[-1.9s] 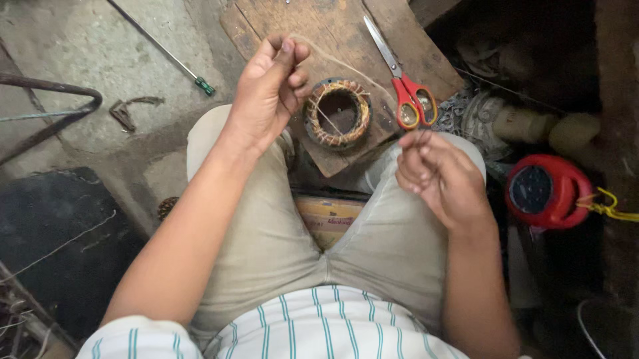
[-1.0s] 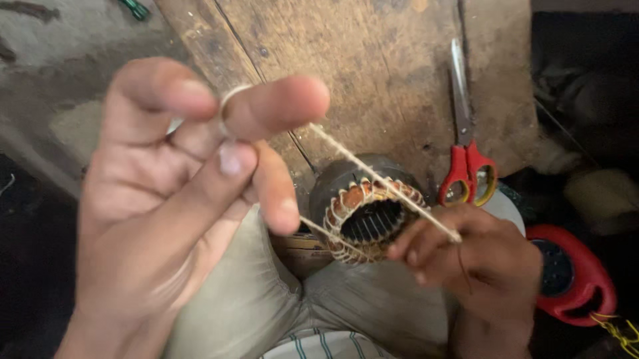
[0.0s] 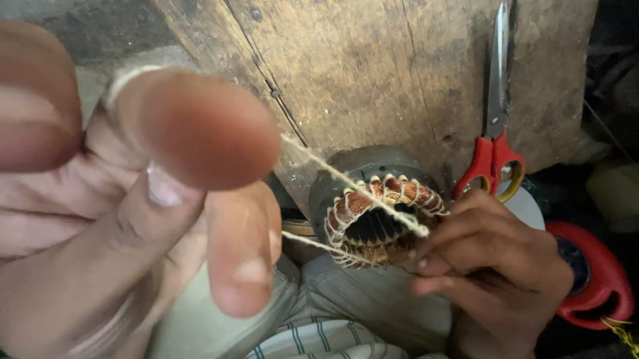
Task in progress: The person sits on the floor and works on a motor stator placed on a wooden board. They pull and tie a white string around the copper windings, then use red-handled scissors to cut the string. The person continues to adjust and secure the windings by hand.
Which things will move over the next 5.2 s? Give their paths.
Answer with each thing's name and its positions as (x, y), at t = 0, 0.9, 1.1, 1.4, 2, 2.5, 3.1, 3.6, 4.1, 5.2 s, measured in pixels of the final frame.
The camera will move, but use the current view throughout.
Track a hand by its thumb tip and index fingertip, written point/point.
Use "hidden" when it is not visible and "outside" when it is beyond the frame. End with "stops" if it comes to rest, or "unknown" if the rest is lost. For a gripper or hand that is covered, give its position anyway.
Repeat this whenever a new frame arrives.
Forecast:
white string: (324, 167) (324, 171) (332, 120) (313, 119) (277, 149) (278, 275) (258, 235) (275, 251) outside outside
left hand: (180, 169)/(227, 114) (158, 161)/(164, 79) (156, 165)/(184, 88) (136, 153)/(154, 75) (167, 152)/(168, 67) (188, 188)/(212, 198) (260, 182)/(275, 165) (287, 214)/(285, 158) (346, 329)/(393, 245) (393, 337)/(396, 300)
right hand: (415, 286)/(433, 264) (413, 269)/(425, 255) (400, 252)/(424, 230) (402, 259)/(416, 241) (387, 268)/(388, 247) (368, 268)/(372, 264) (366, 332)/(386, 324) (337, 280)/(350, 279) outside outside

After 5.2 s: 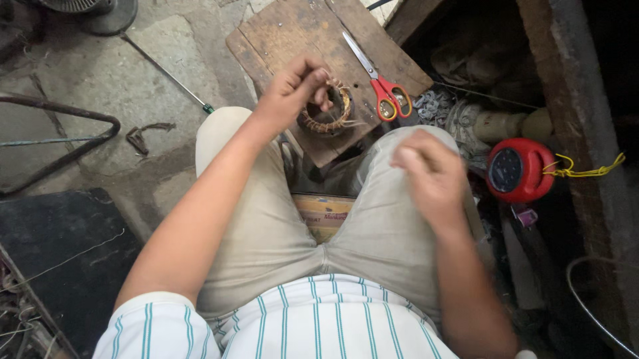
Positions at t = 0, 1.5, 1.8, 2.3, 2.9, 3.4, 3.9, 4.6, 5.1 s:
white string: (346, 124) (327, 50) (334, 49) (324, 54) (353, 81) (354, 88) (350, 94) stops
left hand: (323, 73)/(328, 79) (293, 51)/(302, 56) (295, 51)/(303, 55) (296, 49)/(305, 54) (312, 79)/(319, 86) (322, 90)/(327, 93) (319, 89)/(327, 93) stops
right hand: (407, 156)/(401, 162) (362, 106)/(361, 103) (361, 100)/(363, 91) (348, 88)/(348, 80) (348, 109)/(346, 100) (354, 105)/(357, 108) (352, 111)/(357, 115) (352, 110)/(356, 116) (349, 124)/(354, 122)

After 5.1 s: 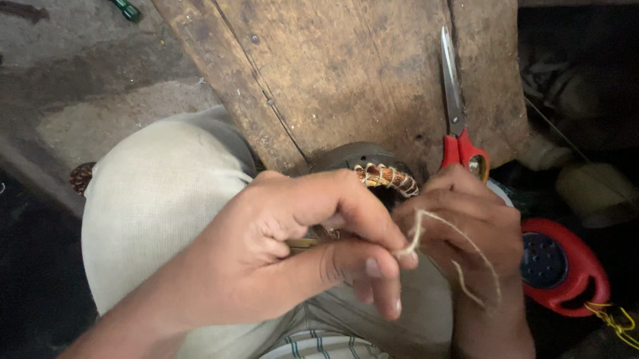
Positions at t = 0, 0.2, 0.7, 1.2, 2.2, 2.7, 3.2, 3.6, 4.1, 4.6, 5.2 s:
white string: (423, 213) (406, 234) (349, 246) (344, 184) outside outside (413, 319) (320, 207) (352, 194) (448, 289) (417, 271)
left hand: (380, 259)/(397, 258) (367, 251)/(386, 244) (354, 190)/(363, 168) (348, 101)/(359, 90) (379, 275)/(384, 240) (354, 246)/(389, 237) (364, 215)/(353, 202) (344, 158)/(340, 152) (325, 203)/(300, 198) outside (368, 347)/(370, 336)
right hand: (392, 236)/(401, 223) (390, 229)/(395, 209) (384, 270)/(388, 247) (385, 255)/(398, 257) outside outside outside (408, 218)/(424, 211) (456, 200)/(475, 195) (447, 186)/(465, 173) (400, 172)/(406, 162)

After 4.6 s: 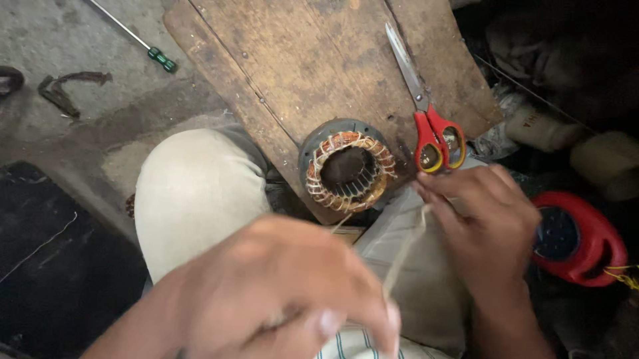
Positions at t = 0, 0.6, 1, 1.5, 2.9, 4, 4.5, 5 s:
white string: (399, 261) (368, 245) (348, 223) (346, 203) hidden (294, 201) (281, 201) (297, 225)
left hand: (336, 295)/(368, 291) (305, 276)/(313, 275) (257, 208)/(266, 198) (297, 194)/(300, 168) (280, 162)/(265, 89) (295, 156)/(280, 100) (277, 161)/(268, 95) (291, 164)/(286, 108)
right hand: (415, 187)/(424, 174) (369, 179)/(370, 169) (364, 198)/(370, 177) (357, 195)/(355, 177) (389, 196)/(398, 187) (355, 223)/(359, 213) (365, 244)/(365, 221) (353, 252)/(370, 245)

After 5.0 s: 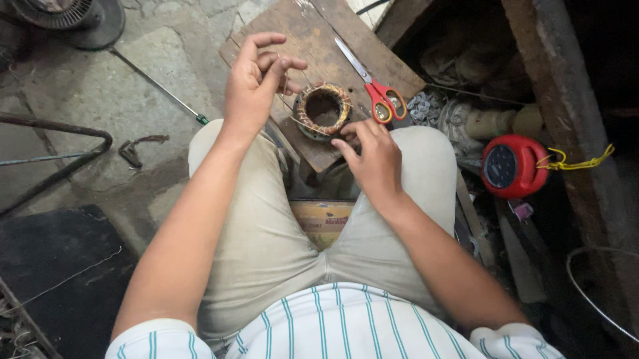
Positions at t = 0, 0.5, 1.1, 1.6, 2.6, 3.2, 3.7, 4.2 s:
white string: (297, 113) (325, 100) (360, 167) (379, 187) (365, 124) (334, 114) (329, 116) (328, 112)
left hand: (286, 58)/(282, 39) (299, 66)/(303, 48) (336, 116)/(340, 106) (344, 141)/(346, 126) (340, 102)/(336, 99) (337, 90)/(336, 92) (335, 88)/(334, 91) (331, 81)/(328, 82)
right hand: (336, 144)/(346, 135) (351, 166)/(359, 163) (453, 293)/(458, 288) (532, 323)/(522, 306) (448, 197)/(448, 187) (340, 139)/(352, 126) (349, 131)/(353, 127) (362, 124)/(365, 121)

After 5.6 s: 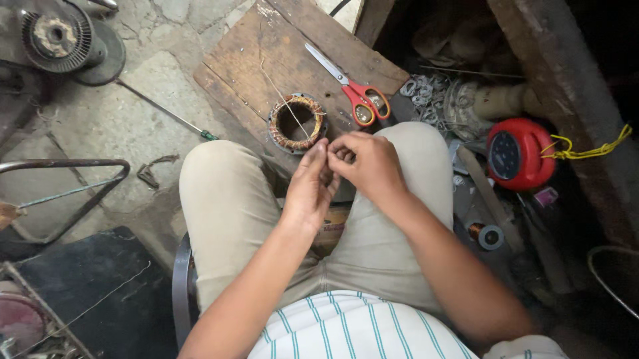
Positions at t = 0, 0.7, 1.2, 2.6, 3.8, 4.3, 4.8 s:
red-handled scissors: (348, 86) (360, 95) (389, 127) (370, 85) (366, 92) (350, 111) (344, 114)
left hand: (318, 148)/(325, 141) (321, 152)/(325, 150) (326, 147)/(331, 144) (334, 142)/(343, 144) stops
right hand: (335, 152)/(338, 145) (365, 110)/(366, 97) (424, 144)/(427, 120) (397, 75)/(387, 77) (391, 76)/(391, 75) (373, 87)/(353, 88) (365, 94)/(346, 94)

